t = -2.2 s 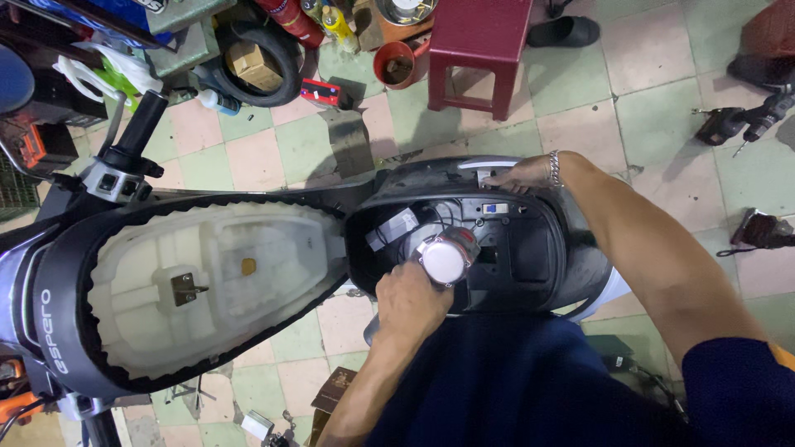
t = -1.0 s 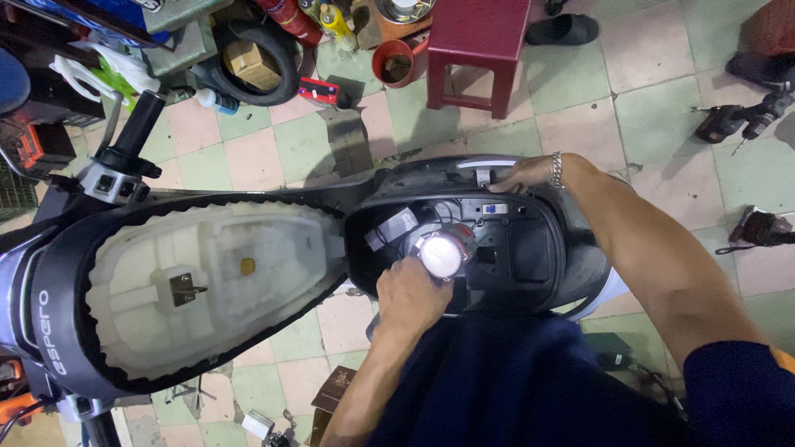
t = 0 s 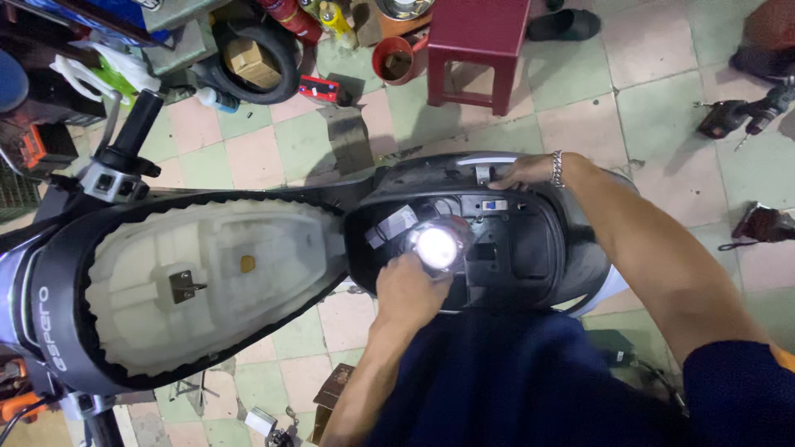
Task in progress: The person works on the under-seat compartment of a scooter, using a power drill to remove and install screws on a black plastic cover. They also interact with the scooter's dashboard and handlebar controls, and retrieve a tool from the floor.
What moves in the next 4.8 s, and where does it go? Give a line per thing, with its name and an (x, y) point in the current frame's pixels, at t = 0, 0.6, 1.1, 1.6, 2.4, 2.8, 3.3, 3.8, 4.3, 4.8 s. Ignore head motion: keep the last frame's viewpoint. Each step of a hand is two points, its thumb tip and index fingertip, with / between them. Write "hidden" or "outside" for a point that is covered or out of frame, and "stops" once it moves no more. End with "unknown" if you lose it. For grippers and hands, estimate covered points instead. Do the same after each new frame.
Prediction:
cordless power drill: (439, 247) (429, 243) (433, 239) (444, 215) (466, 221) (456, 220) (407, 231) (429, 259) (494, 258) (499, 283)
left hand: (448, 276)/(421, 271) (447, 267)/(418, 268) (450, 262)/(427, 263) (450, 244)/(426, 230) (467, 250)/(441, 235) (465, 249)/(436, 242) (427, 259)/(403, 258) (444, 284)/(430, 272) (471, 303)/(458, 280) (413, 241)/(383, 214)
right hand: (493, 187)/(492, 187) (533, 195)/(532, 198) (535, 196)/(527, 199) (537, 196)/(529, 201) (537, 195)/(530, 197) (537, 194)/(540, 191) (546, 202)/(558, 180) (538, 226)/(570, 192) (480, 266)/(477, 257) (481, 302)/(484, 288)

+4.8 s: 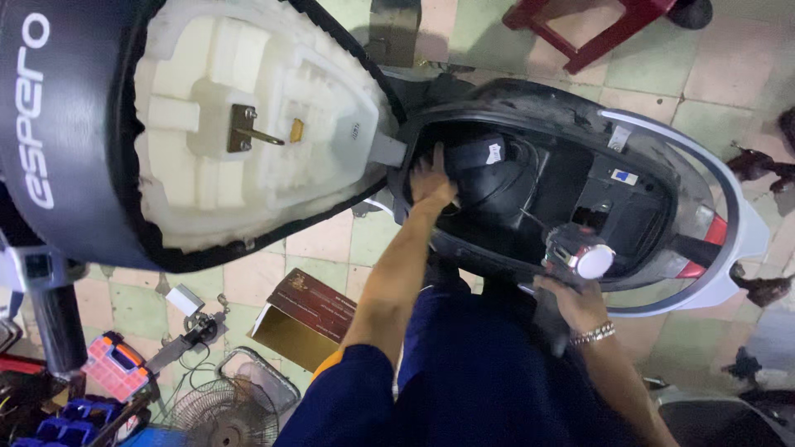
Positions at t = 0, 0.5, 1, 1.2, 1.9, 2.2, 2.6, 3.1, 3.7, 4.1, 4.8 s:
cordless power drill: (571, 263) (551, 263) (551, 300) (552, 300) (548, 280) (489, 205) (424, 193) hidden hidden hidden hidden
black hinged scooter seat: (205, 124) (205, 124) (205, 124) (205, 124) (205, 124) (205, 124) (197, 143) (545, 201) (510, 152) stops
left hand: (455, 186)/(434, 142) (456, 197)/(448, 178) (618, 146)/(552, 122) (605, 135)/(556, 127) (607, 142)/(546, 124) (418, 170)/(416, 160) (283, 211)/(229, 215) (424, 308)/(446, 277) (387, 192)/(382, 173) (343, 197)/(335, 183) (237, 223)/(227, 212)
right hand: (540, 278)/(547, 263) (520, 279)/(529, 264) (519, 312)/(520, 301) (523, 317)/(532, 302) (521, 302)/(535, 295) (487, 234)/(516, 203) (434, 214)/(447, 185) (487, 271)/(480, 259) (432, 192)/(424, 186) (260, 45)/(261, 39) (282, 6)/outside

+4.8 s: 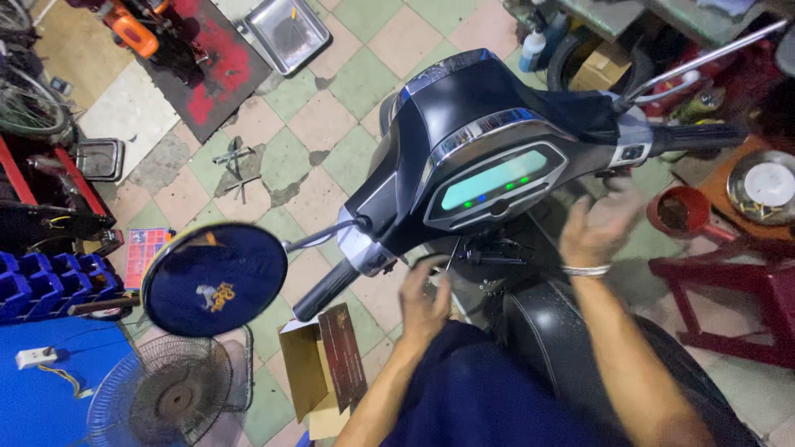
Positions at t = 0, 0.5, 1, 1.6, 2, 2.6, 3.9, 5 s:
scooter handlebar with dashboard and mirrors: (487, 171) (483, 159) (500, 142) (496, 142) (504, 149) (518, 160) (523, 164) (529, 167)
left hand: (445, 271)/(442, 259) (399, 213)/(399, 207) (511, 262)/(513, 228) (524, 272)/(527, 236) (523, 269)/(525, 237) (526, 268)/(527, 238) (523, 272)/(528, 238) (520, 271)/(526, 237)
right hand: (585, 198)/(629, 184) (616, 222)/(636, 180) (621, 227)/(626, 223) (618, 224)/(636, 194) (628, 230)/(633, 207) (617, 241)/(650, 198) (632, 229)/(640, 212) (628, 230)/(639, 215)

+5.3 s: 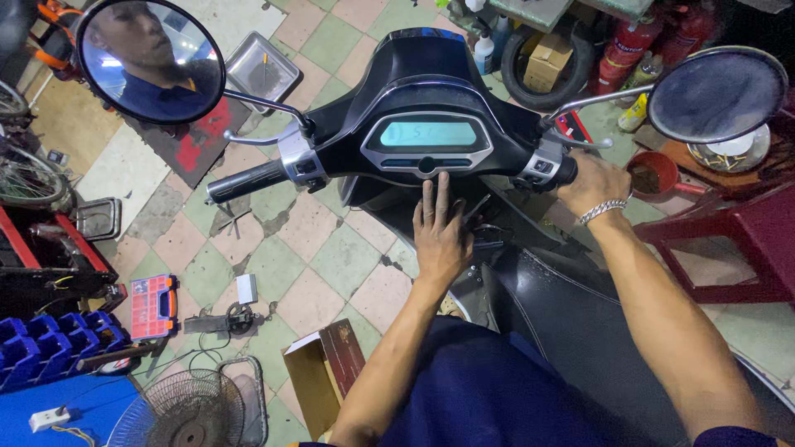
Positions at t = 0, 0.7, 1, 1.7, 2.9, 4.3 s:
black hinged scooter seat: (602, 354) (602, 354) (602, 354) (614, 415) (442, 233) (442, 233)
scooter handlebar with dashboard and mirrors: (427, 129) (479, 154) stops
left hand: (465, 234)/(462, 202) (490, 205)/(482, 198) (475, 197)/(465, 193) (429, 291)/(432, 294) (413, 318)/(412, 313) (476, 270)/(487, 264)
right hand: (561, 184)/(569, 166) (505, 302)/(514, 278) (505, 346)/(516, 327) outside (426, 405)/(438, 377) (483, 282)/(483, 272)

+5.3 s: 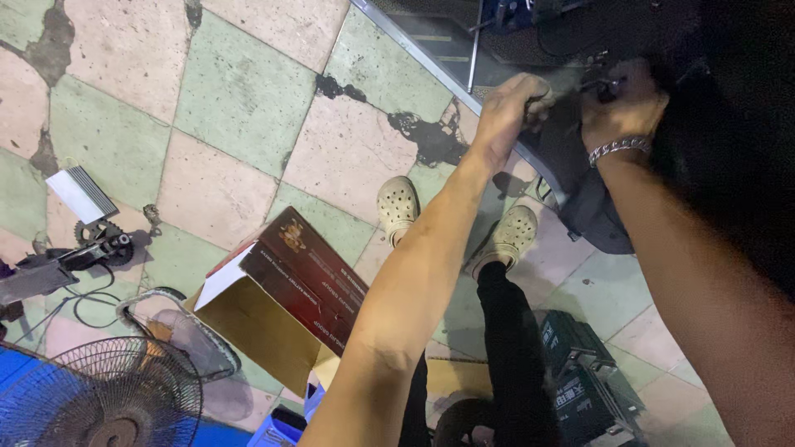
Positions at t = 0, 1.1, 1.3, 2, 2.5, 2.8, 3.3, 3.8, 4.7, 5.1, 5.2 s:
bunch of keys with black fob: (604, 87) (617, 309) hidden hidden hidden (702, 302) outside hidden hidden hidden hidden
left hand: (539, 82)/(544, 96) (604, 267)/(624, 260) (667, 213)/(637, 199) outside outside (725, 284)/(728, 288) outside (685, 256)/(674, 241) (638, 231)/(647, 193) (783, 129)/(748, 114) (725, 126)/(689, 114)
right hand: (592, 100)/(612, 85) (649, 348)/(649, 331) (670, 365)/(668, 348) outside/(782, 338) outside outside outside/(755, 427) (724, 431)/(727, 422) (780, 416)/(778, 402) outside outside

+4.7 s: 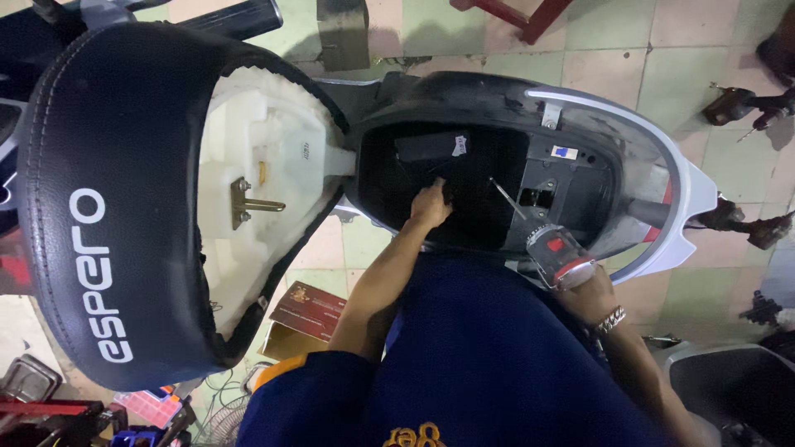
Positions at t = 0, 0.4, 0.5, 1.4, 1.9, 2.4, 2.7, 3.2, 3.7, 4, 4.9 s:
cordless power drill: (560, 257) (558, 250) (563, 246) (472, 187) (470, 177) (460, 168) (447, 168) (432, 152) (406, 121) (389, 100) (381, 105)
left hand: (448, 205)/(441, 181) (403, 141)/(396, 140) (411, 142)/(403, 143) (383, 152)/(392, 145) (388, 147)/(394, 142) (389, 153)/(395, 148) (385, 142)/(390, 137) (407, 190)/(410, 183) (408, 167)/(402, 160) (406, 159)/(401, 151) (422, 176)/(409, 164)
right hand: (554, 280)/(558, 272) (553, 272)/(554, 265) (552, 269)/(553, 262) (460, 215)/(470, 214) (456, 206)/(463, 202) (444, 197)/(442, 190) (440, 187)/(445, 175) (426, 170)/(435, 162) (380, 137)/(392, 128) (401, 118)/(398, 101) (392, 112)/(390, 97)

